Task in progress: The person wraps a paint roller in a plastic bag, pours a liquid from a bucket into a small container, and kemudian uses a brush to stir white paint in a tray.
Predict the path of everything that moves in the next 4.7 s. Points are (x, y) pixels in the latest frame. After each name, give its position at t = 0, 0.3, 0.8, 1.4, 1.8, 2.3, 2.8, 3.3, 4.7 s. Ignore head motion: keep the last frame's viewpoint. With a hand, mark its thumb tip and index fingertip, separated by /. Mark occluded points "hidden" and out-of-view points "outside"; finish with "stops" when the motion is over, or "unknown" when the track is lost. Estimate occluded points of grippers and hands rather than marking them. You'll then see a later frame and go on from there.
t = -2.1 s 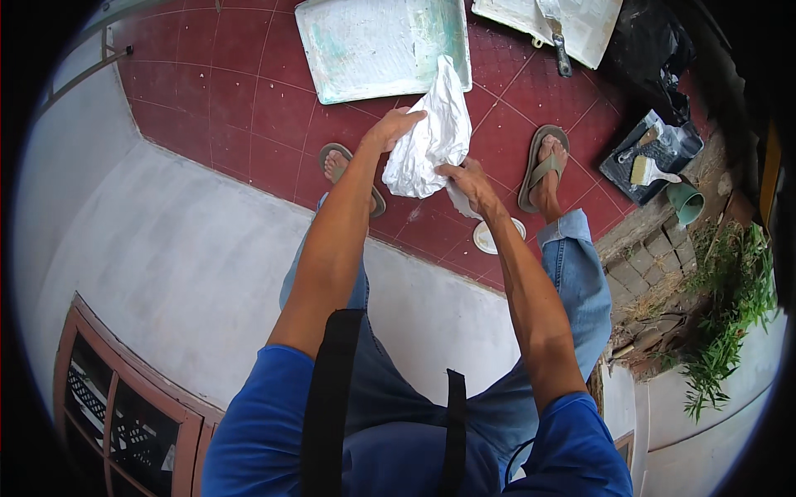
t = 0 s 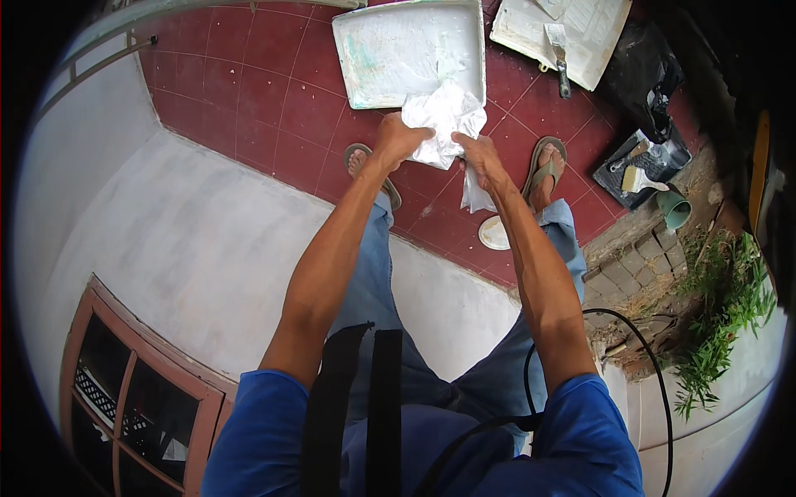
white paint-filled plastic bag: (444, 127) (442, 125) (442, 126) (446, 123) (443, 123) (442, 119) (436, 91) (437, 78) (435, 107)
left hand: (433, 123)/(426, 123) (431, 130)/(424, 129) (417, 119)/(409, 120) (433, 141)/(431, 133) (427, 132)/(427, 118) (426, 127)/(427, 114) (415, 92)/(417, 79) (419, 77)/(430, 66) (427, 97)/(422, 87)
right hand: (454, 129)/(452, 138) (464, 126)/(454, 128) (460, 134)/(454, 130) (467, 130)/(459, 127) (465, 118)/(455, 122) (464, 111)/(453, 120) (496, 134)/(499, 117) (434, 179)/(447, 162) (436, 78)/(428, 76)

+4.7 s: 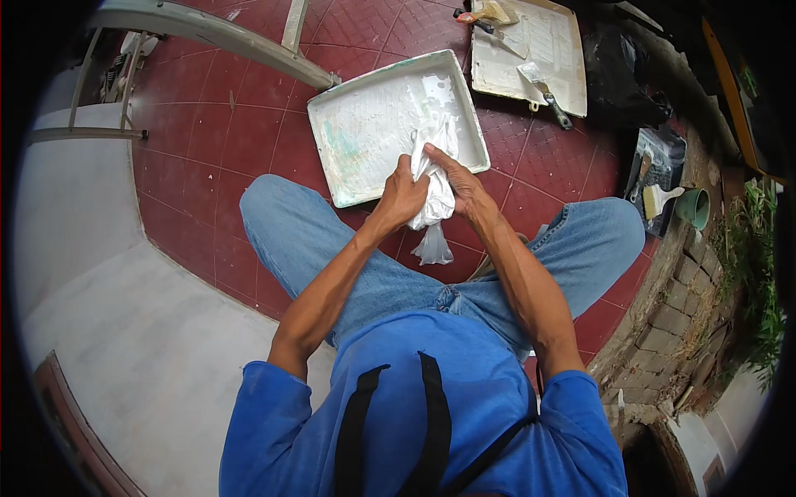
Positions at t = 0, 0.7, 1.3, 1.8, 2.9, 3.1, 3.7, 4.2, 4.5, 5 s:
white paint-filled plastic bag: (434, 184) (409, 191) (401, 187) (388, 198) (375, 204) (376, 205) (374, 208) (380, 209) (385, 190) (385, 190)
left hand: (422, 169)/(414, 162) (439, 149)/(412, 158) (435, 146)/(432, 155) (421, 135)/(421, 145) (423, 126)/(421, 142) (423, 127)/(424, 142) (427, 124)/(424, 139) (425, 137)/(417, 152) (421, 126)/(416, 140) (424, 137)/(420, 148)
right hand: (428, 144)/(418, 150) (417, 167)/(424, 173) (416, 162)/(427, 158) (403, 172)/(418, 167) (399, 176)/(406, 179) (400, 176)/(407, 179) (396, 178)/(405, 180) (396, 182)/(406, 180) (401, 189)/(415, 188) (396, 182)/(403, 192)

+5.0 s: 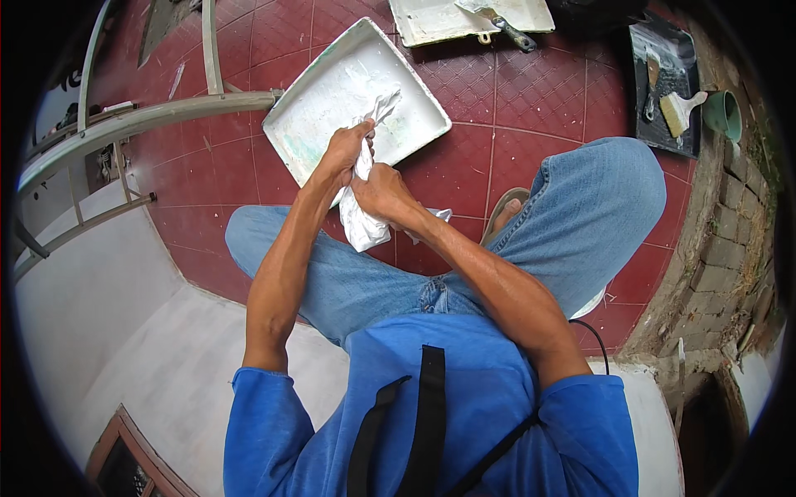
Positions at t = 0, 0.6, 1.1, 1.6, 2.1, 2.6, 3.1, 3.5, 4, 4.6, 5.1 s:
white paint-filled plastic bag: (363, 180) (360, 173) (351, 55) outside (481, 9) (481, 9) (481, 9) (474, 1) outside (364, 78) (364, 78)
left hand: (373, 117)/(373, 130) (355, 127)/(347, 140) (338, 22)/(339, 15) outside (291, 39)/(397, 16) (388, 179)/(392, 160) (345, 140)/(339, 122) (307, 155)/(301, 137) (255, 134)/(244, 100) (264, 150)/(256, 159) (242, 187)/(234, 187)
right hand: (352, 178)/(369, 183) (354, 186)/(377, 175) (354, 128)/(407, 59) (433, 59)/(434, 45) (508, 48)/(432, 26) (375, 104)/(382, 109) (484, 19)/outside (505, 40)/(513, 19) outside outside outside

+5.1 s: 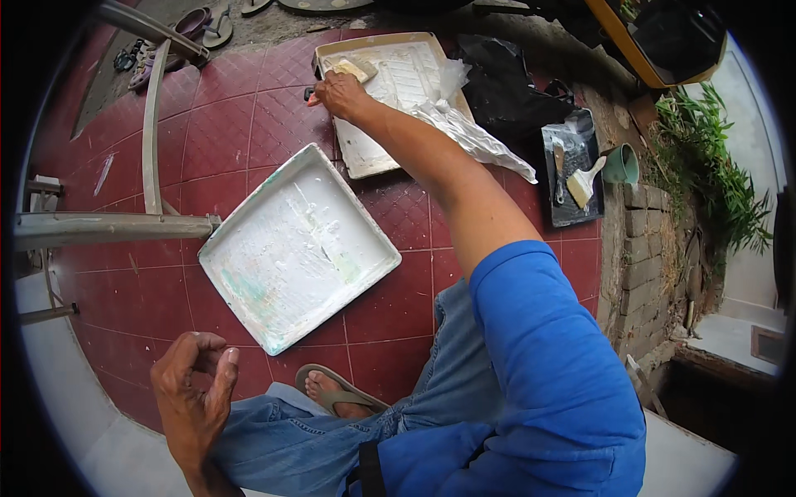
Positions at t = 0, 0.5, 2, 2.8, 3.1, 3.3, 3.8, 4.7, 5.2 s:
paintbrush with orange-tipped handle: (342, 75) (340, 60) (327, 187) (338, 225) (351, 220) (346, 238) (338, 240) (308, 243) (312, 213)
left hand: (232, 349)/(221, 348) (224, 340)/(216, 340) (229, 330)/(214, 318) (229, 328)/(213, 316) (229, 324)/(212, 313) (226, 324)/(213, 318) (211, 318)/(209, 307) (204, 317)/(201, 323) (209, 311)/(200, 306)
right hand: (318, 93)/(325, 86) (343, 63)/(341, 52) (313, 177)/(329, 169) (327, 206)/(336, 201) (338, 212)/(349, 206) (331, 223)/(342, 215) (328, 227)/(339, 221) (298, 246)/(307, 236) (304, 214)/(309, 206)

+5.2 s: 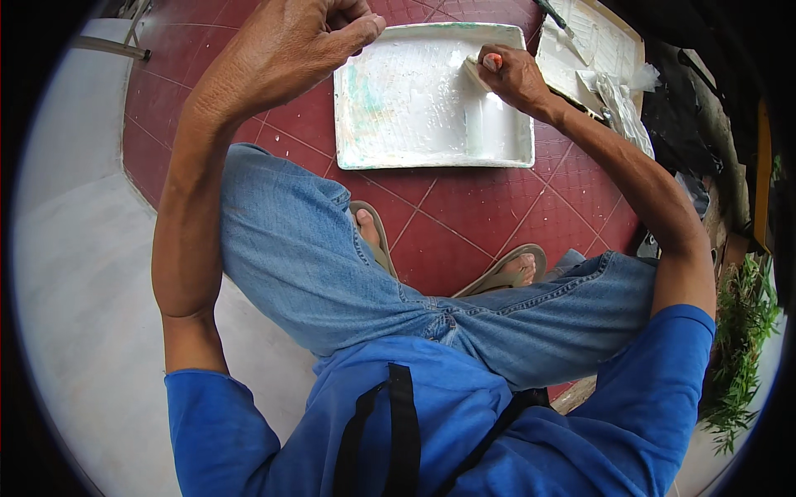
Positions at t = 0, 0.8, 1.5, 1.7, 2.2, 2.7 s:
paintbrush with orange-tipped handle: (480, 71) (496, 59) (454, 114) (451, 127) (441, 137) (441, 137)
left hand: (380, 30)/(359, 31) (377, 26)/(359, 31) (378, 34)/(361, 32) (386, 35)/(368, 31) (398, 45)/(384, 46) (394, 75)/(383, 74)
right hand: (478, 63)/(485, 62) (499, 40)/(506, 40) (464, 151)/(457, 136) (463, 171)/(455, 155) (449, 124)/(446, 114) (462, 171)/(460, 161)

